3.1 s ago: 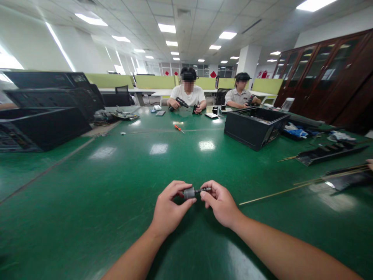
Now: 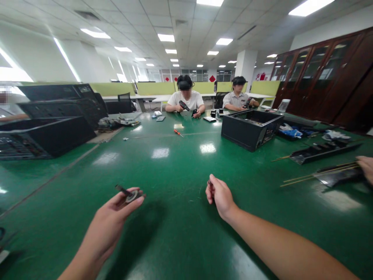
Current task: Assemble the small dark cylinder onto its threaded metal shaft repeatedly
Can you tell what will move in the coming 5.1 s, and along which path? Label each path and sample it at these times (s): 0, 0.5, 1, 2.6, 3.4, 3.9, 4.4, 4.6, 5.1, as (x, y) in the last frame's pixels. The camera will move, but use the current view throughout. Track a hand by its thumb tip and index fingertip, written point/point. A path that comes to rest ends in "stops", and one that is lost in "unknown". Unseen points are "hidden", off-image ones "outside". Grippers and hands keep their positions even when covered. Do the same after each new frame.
grey metal cylinder with shaft: (131, 195) (96, 229) outside hidden hidden hidden hidden hidden hidden
small dark coil spring: (209, 183) (203, 188) (193, 219) hidden hidden hidden hidden hidden hidden
small dark coil spring: hidden hidden hidden hidden hidden (202, 194) (195, 190) (195, 190) (197, 192)
right hand: (210, 174)/(208, 188) (204, 180)/(203, 191) (192, 221)/(187, 224) (204, 177)/(200, 189) (203, 179)/(198, 191) (213, 181)/(211, 171) (199, 201)/(195, 187) (197, 199)/(195, 189) (195, 197)/(194, 191)

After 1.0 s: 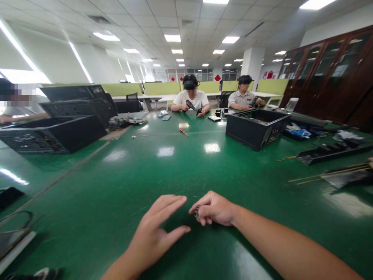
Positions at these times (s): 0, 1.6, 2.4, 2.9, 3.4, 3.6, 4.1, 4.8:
small dark coil spring: hidden hidden hidden (205, 189) (198, 185) (199, 186) (201, 187) (202, 189)
right hand: (195, 214)/(190, 217) (207, 174)/(203, 185) (206, 176)/(201, 186) (216, 178)/(214, 168) (202, 197)/(198, 183) (200, 195)/(198, 185) (199, 193)/(197, 187) (198, 187)/(200, 195)

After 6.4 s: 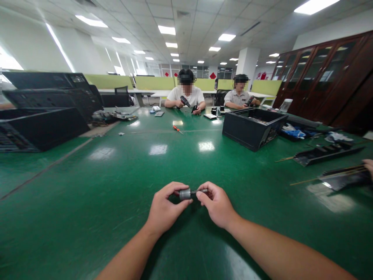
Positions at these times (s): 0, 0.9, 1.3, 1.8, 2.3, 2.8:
right hand: (197, 194)/(197, 195) (198, 192)/(198, 193) (199, 191)/(199, 192) (200, 189)/(200, 191) (201, 187)/(201, 189) (202, 186)/(201, 189)

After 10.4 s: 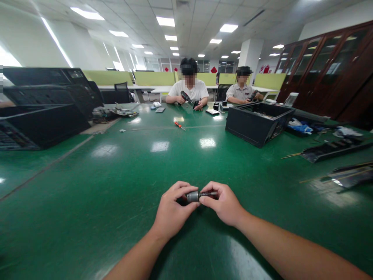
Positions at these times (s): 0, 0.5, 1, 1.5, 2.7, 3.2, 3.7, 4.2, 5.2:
small dark coil spring: (205, 194) (205, 194) (204, 193) (205, 194) (206, 193) (207, 192) (208, 191) (210, 190) (212, 189)
right hand: (200, 200)/(202, 197) (200, 200)/(202, 197) (201, 200)/(203, 197) (201, 199)/(203, 197) (202, 197)/(206, 196) (203, 196)/(206, 196) (204, 196)/(207, 194) (206, 194)/(208, 193) (208, 192)/(211, 192)

